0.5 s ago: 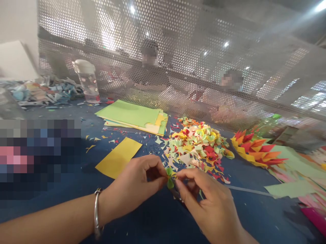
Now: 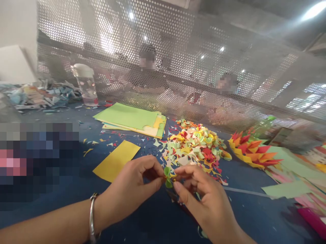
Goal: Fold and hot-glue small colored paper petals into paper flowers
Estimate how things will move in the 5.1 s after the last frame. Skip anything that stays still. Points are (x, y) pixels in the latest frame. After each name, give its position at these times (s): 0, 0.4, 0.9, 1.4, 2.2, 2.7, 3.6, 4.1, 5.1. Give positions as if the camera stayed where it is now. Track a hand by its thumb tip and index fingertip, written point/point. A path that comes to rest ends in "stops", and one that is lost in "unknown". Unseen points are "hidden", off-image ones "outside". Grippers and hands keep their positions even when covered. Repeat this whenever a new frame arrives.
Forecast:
left hand: (162, 179)/(162, 182) (160, 180)/(162, 186) (159, 182)/(161, 187) (166, 176)/(160, 177) (161, 180)/(162, 185) (159, 183)/(161, 189) (158, 176)/(160, 183) (158, 177)/(165, 184) (158, 177)/(159, 183)
right hand: (177, 183)/(175, 175) (178, 183)/(175, 182) (178, 182)/(175, 181) (182, 178)/(178, 174) (176, 183)/(175, 179) (177, 182)/(176, 177) (177, 177)/(175, 178) (173, 181)/(174, 180) (170, 187)/(172, 187)

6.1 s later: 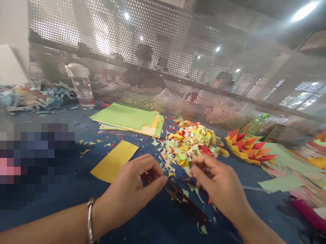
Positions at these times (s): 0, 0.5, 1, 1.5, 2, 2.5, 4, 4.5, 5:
small green and yellow paper flower: (187, 165) (220, 151) hidden hidden hidden hidden hidden hidden hidden
blue hot glue gun with orange trigger: hidden (220, 205) (220, 202) (247, 222) (262, 236) outside hidden hidden outside
left hand: (164, 177)/(160, 184) (163, 175)/(159, 181) (161, 168)/(158, 173) (158, 168)/(157, 168) (229, 205)/(220, 215) (188, 161)/(185, 163) (194, 173)/(192, 178) (197, 186)/(203, 185) (201, 186)/(198, 190)
right hand: (192, 167)/(191, 169) (225, 150)/(226, 155) (215, 199)/(230, 209) (230, 207)/(241, 217) (233, 207)/(242, 220) (255, 216)/(257, 225) unknown

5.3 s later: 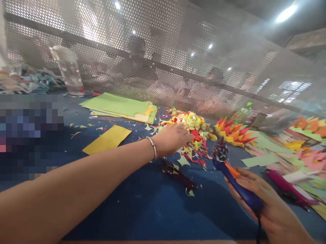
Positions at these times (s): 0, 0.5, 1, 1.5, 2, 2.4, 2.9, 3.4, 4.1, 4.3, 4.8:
right hand: (231, 178)/(232, 175) (236, 178)/(231, 177) (233, 177)/(231, 176) (233, 178)/(231, 177) (232, 178)/(232, 179) (233, 177)/(232, 178) (234, 176)/(233, 178) (235, 177)/(236, 180) (236, 177)/(237, 181) (237, 178)/(235, 179) (234, 177)/(233, 179)

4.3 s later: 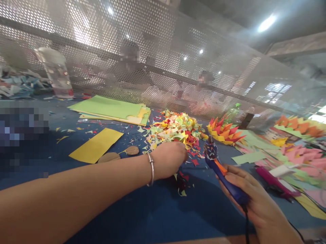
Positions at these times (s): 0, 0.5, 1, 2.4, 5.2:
left hand: (177, 160)/(179, 165) (184, 163)/(184, 167) (178, 158)/(182, 162) (178, 147)/(180, 151) (188, 149)/(187, 147)

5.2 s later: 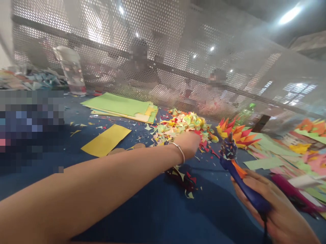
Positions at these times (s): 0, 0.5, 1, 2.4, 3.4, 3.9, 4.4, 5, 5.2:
blue hot glue gun with orange trigger: hidden (245, 177) (244, 177) (242, 176) (229, 172) (215, 163) stops
dark red thread snips: (180, 178) (180, 178) (180, 178) (180, 178) (180, 178) (185, 181) (188, 179) (190, 160) (185, 152)
left hand: (196, 150)/(195, 147) (193, 147)/(194, 149) (197, 155)/(199, 159) (177, 139)/(178, 142) (191, 177)/(187, 176) (167, 153)/(173, 155) (168, 165)/(167, 169) (175, 159)/(173, 160) (176, 155)/(176, 156)

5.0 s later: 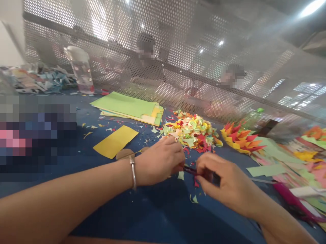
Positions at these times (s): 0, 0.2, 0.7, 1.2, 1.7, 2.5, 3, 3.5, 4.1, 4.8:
dark red thread snips: (201, 174) (197, 166) (194, 158) (205, 161) (206, 161) (200, 150) (203, 158) (201, 171) (178, 148) (182, 162)
left hand: (184, 168)/(181, 168) (185, 165)/(185, 166) (177, 148)/(180, 151) (175, 144)/(178, 146) (176, 146)/(178, 150) (176, 146)/(178, 148) (177, 147)/(180, 149) (176, 145)/(180, 146) (154, 129)/(158, 129) (131, 137)/(133, 142)
right hand: (201, 178)/(202, 182) (199, 162)/(200, 166) (199, 152)/(200, 156) (212, 155)/(215, 161) (211, 154)/(214, 159) (205, 143)/(206, 148) (205, 155)/(208, 160) (202, 161)/(206, 166) (186, 141)/(188, 146) (181, 161)/(180, 162)

